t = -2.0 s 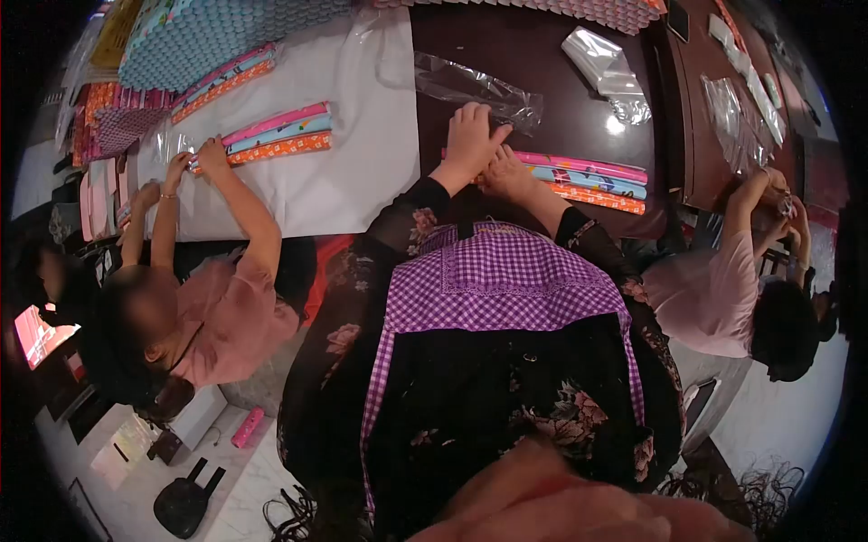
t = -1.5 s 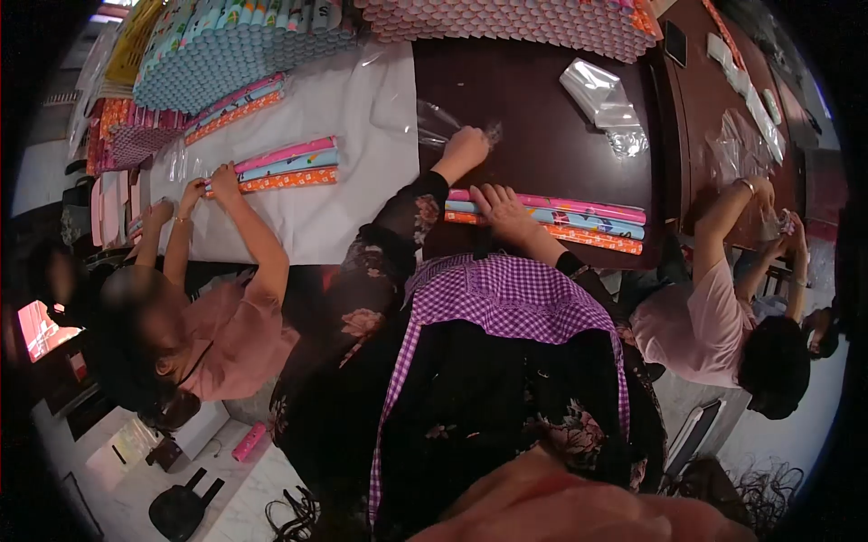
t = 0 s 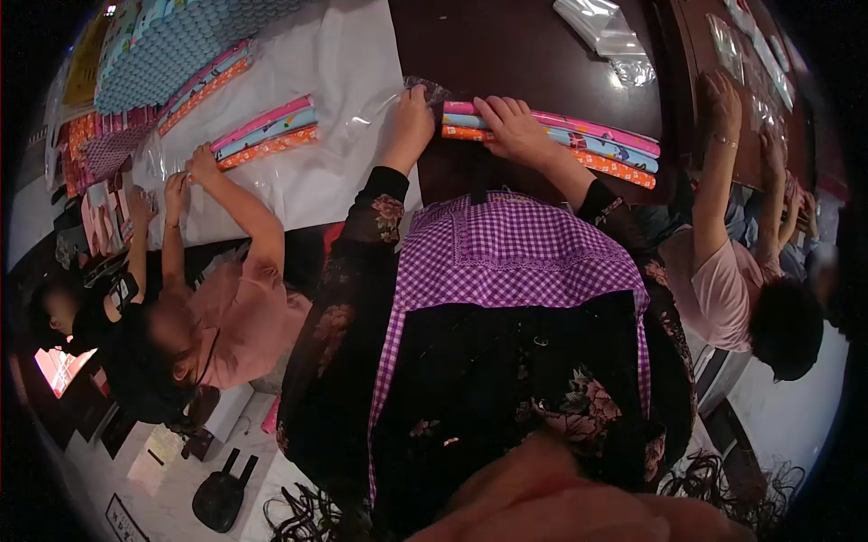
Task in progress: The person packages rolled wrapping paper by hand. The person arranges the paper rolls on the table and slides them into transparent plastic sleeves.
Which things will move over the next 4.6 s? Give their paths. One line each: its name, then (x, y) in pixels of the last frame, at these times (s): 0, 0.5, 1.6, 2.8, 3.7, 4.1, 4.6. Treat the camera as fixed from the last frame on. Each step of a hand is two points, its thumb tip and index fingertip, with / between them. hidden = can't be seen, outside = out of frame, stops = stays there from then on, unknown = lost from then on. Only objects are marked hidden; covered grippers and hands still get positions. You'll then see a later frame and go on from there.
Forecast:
bundle of three wrapping paper rolls (pink, blue, orange): (559, 135) (562, 135) (565, 141) (557, 141) (566, 143) (588, 152) (586, 148)
transparent plastic sleeve: (366, 117) (373, 122) (372, 123) (375, 129) (408, 124) (451, 105) (451, 110)
left hand: (425, 106)/(424, 91) (442, 126)/(441, 108) (451, 117)/(446, 118) (450, 152)/(450, 109) (489, 147)/(493, 104) (522, 145)/(550, 103) (533, 150)/(556, 106)
right hand: (490, 139)/(478, 99) (495, 135)/(482, 99) (492, 138)/(479, 107) (488, 142)/(473, 111) (603, 178)/(609, 134) (605, 191)/(628, 156) (610, 188)/(629, 154)

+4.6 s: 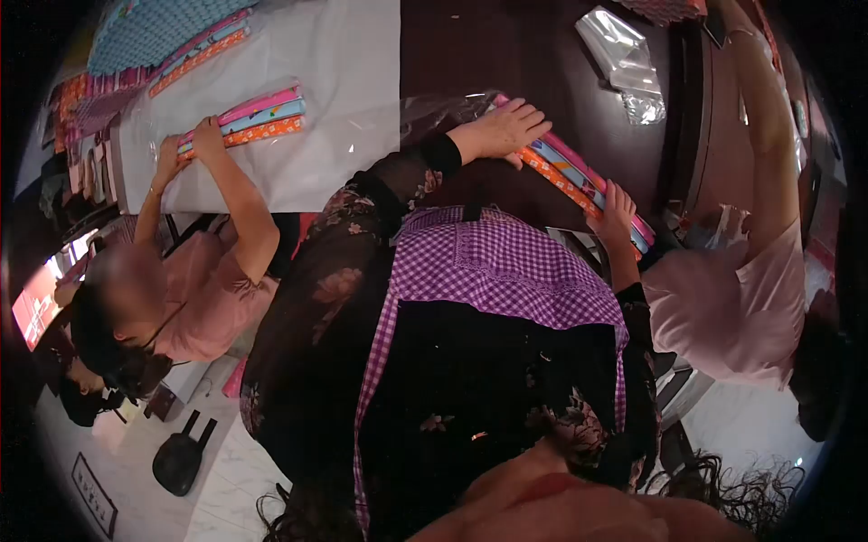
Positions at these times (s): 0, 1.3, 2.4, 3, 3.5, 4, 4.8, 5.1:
bundle of three wrapping paper rolls (pink, blue, orange): (570, 169) (571, 167) (542, 144) (502, 131) (509, 139) (499, 128) (481, 116) (470, 105)
transparent plastic sleeve: (445, 114) (470, 89) (470, 87) (437, 85) (458, 106) (452, 91) (448, 96) (444, 89)
left hand: (519, 165)/(548, 125) (410, 81)/(425, 29) (500, 150)/(530, 107) (505, 155)/(533, 124) (499, 172)/(535, 122) (483, 143)/(499, 112) (489, 165)/(512, 116) (499, 166)/(520, 116)
right hand: (587, 211)/(610, 179) (587, 209)/(608, 174) (557, 180)/(578, 150) (525, 173)/(541, 133) (550, 210)/(584, 170) (552, 221)/(578, 180) (537, 198)/(565, 163) (532, 186)/(558, 148)

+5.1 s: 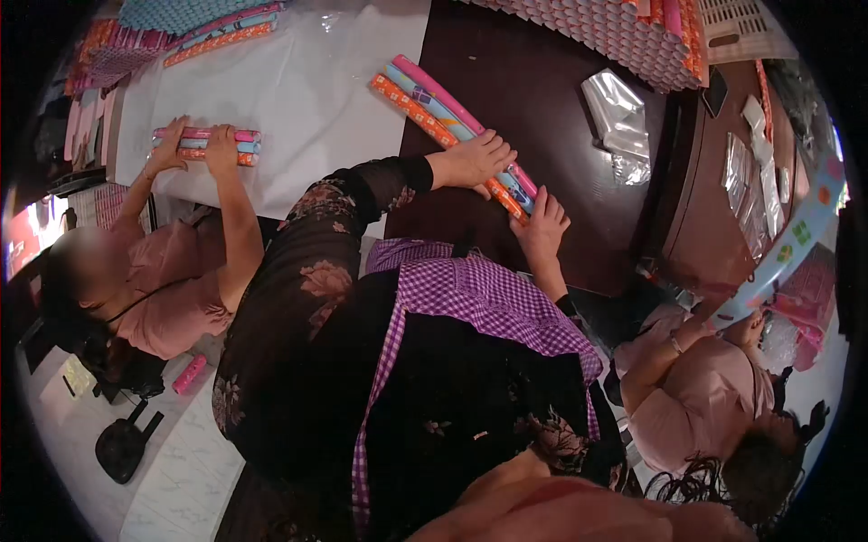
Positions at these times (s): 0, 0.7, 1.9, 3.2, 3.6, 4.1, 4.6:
bundle of three wrapping paper rolls (pink, blue, orange): (467, 135) (486, 150) (472, 136) (488, 171) (475, 159) (475, 158) (481, 165)
transparent plastic sleeve: (445, 118) (469, 134) (463, 126) (482, 165) (471, 155) (471, 154) (479, 162)
left hand: (486, 197)/(512, 152) (500, 214)/(538, 176) (494, 216)/(529, 178) (491, 217)/(525, 181) (497, 224)/(530, 185) (497, 223)/(529, 185) (502, 216)/(532, 181)
right hand: (514, 218)/(544, 186) (533, 244)/(560, 207) (508, 225)/(546, 200) (557, 260)/(559, 254) (552, 249)/(549, 245) stops

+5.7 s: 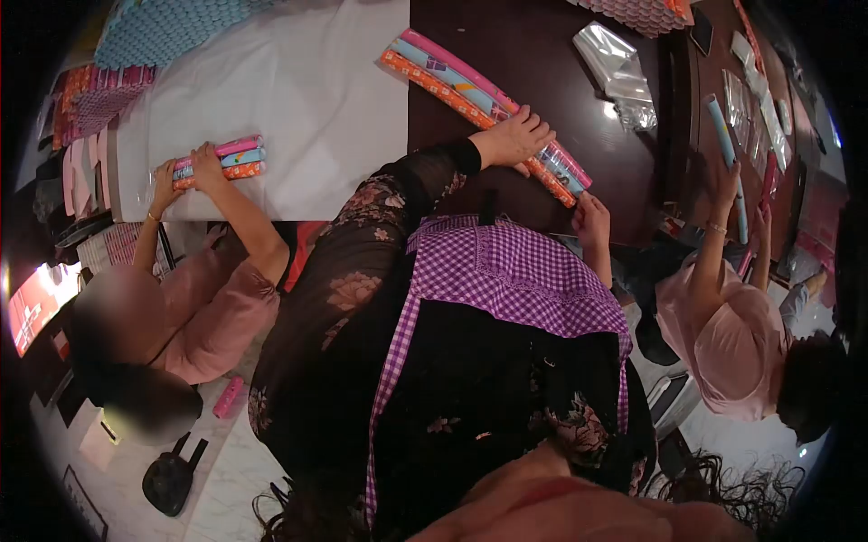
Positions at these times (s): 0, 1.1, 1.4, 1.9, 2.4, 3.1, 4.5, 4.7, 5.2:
left hand: (526, 172)/(552, 133) (523, 173)/(550, 132) (521, 179)/(551, 137) (516, 184)/(544, 141) (518, 182)/(547, 139) (519, 182)/(548, 141) (520, 184)/(549, 142) (520, 183)/(549, 142) (523, 190)/(552, 150)
right hand: (583, 190)/(579, 196) (568, 199)/(561, 205) (569, 198)/(563, 207) (571, 199)/(562, 206) (562, 207)/(561, 217) (584, 196)/(578, 200) (574, 202)/(571, 210) stops

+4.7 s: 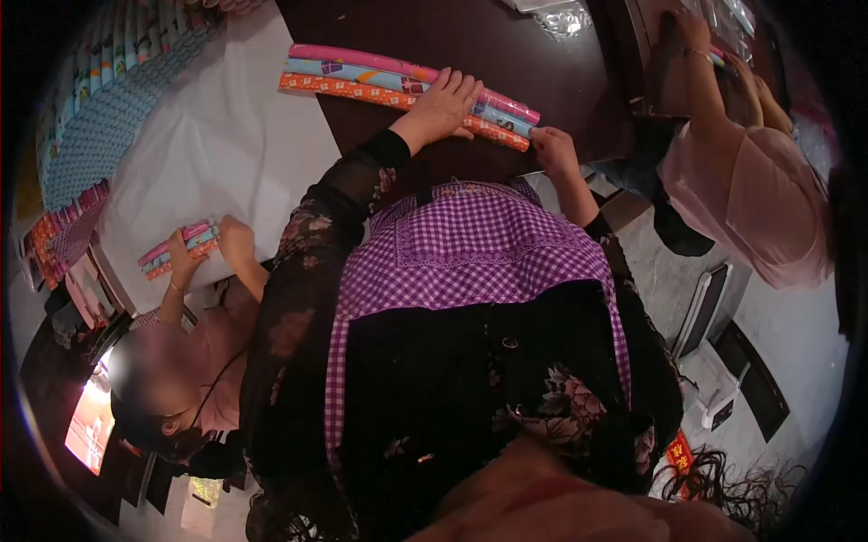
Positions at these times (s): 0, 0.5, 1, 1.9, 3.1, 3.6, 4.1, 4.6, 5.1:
transparent plastic sleeve: (414, 88) (410, 88) (414, 89) (419, 92) (428, 95) (438, 100) (434, 101) (439, 101) (422, 93)
left hand: (470, 134)/(480, 82) (476, 139)/(486, 88) (474, 143)/(493, 88) (446, 128)/(457, 74) (441, 130)/(453, 75) (441, 129)/(454, 73) (443, 130)/(457, 76) (445, 133)/(461, 74) (467, 141)/(482, 87)
right hand: (532, 129)/(535, 138) (528, 132)/(534, 143) (530, 133)/(536, 144) (534, 123)/(537, 126) (557, 141)/(558, 142) (584, 154)/(576, 151) (570, 155)/(563, 161) (598, 159)/(591, 159) (526, 137)/(525, 145)

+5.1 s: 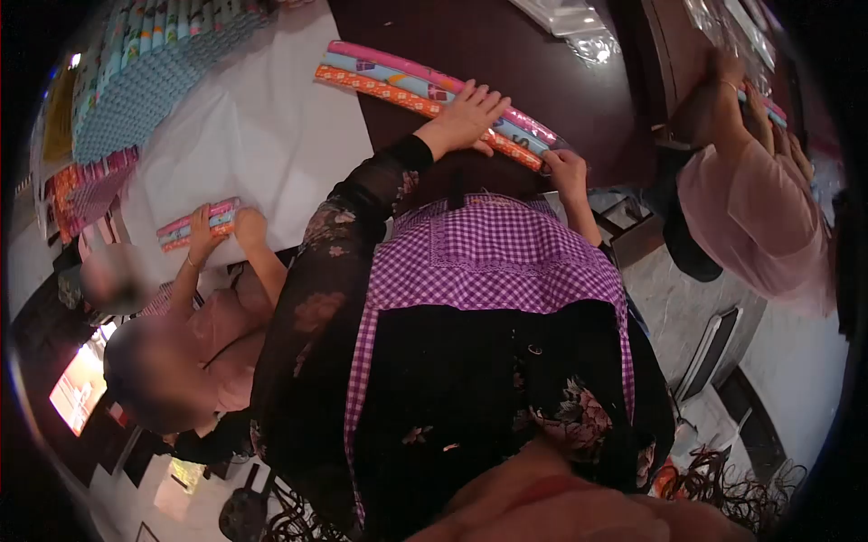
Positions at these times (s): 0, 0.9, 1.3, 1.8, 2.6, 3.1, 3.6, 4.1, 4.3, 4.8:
left hand: (489, 151)/(507, 100) (490, 154)/(506, 102) (492, 153)/(508, 101) (493, 152)/(507, 100) (493, 152)/(507, 99) (495, 152)/(507, 101) (495, 152)/(509, 100) (494, 153)/(492, 103) (463, 136)/(451, 123) (425, 96)/(439, 86)
right hand: (545, 153)/(544, 160) (553, 138)/(552, 150) (550, 133)/(549, 146) (549, 151)/(548, 159) (539, 167)/(541, 173) (533, 163)/(537, 164) (543, 169)/(560, 128) (545, 161)/(556, 144) (543, 165)/(551, 155) (546, 182)/(548, 165)

